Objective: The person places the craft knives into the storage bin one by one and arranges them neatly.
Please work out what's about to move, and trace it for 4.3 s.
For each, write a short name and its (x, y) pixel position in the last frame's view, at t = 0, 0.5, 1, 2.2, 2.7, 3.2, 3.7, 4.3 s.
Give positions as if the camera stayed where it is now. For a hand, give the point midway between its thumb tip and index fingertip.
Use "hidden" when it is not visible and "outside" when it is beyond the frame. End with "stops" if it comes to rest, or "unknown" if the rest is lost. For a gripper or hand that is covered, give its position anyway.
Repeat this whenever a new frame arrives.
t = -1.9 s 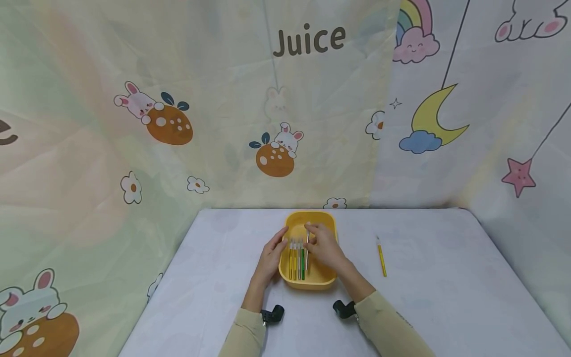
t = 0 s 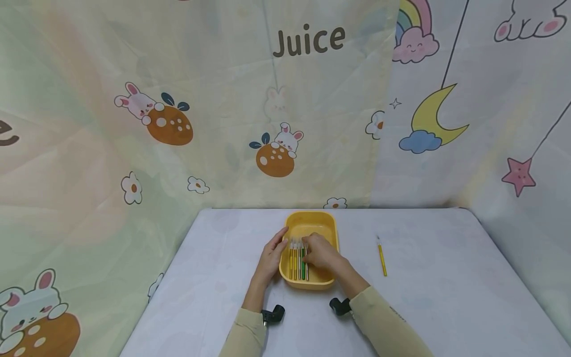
right hand: (303, 251) (303, 252) (305, 247) (322, 226) (340, 223) (355, 222) (360, 223) (368, 226)

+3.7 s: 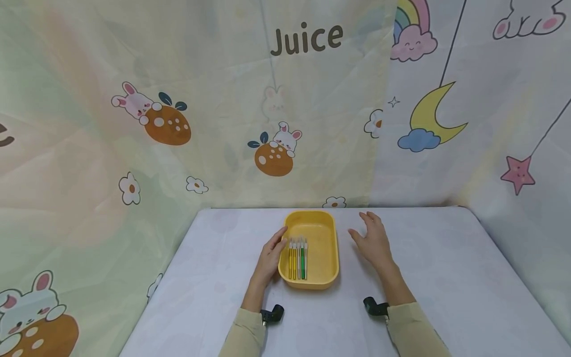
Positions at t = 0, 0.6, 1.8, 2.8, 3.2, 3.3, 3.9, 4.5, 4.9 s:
gold craft knife: (381, 256) (381, 256) (381, 256) (379, 254) (371, 251) (370, 250) (365, 243) (353, 238) (347, 238)
right hand: (359, 222) (367, 225) (373, 239) (377, 236) (373, 235) (372, 234) (366, 228) (354, 224) (348, 224)

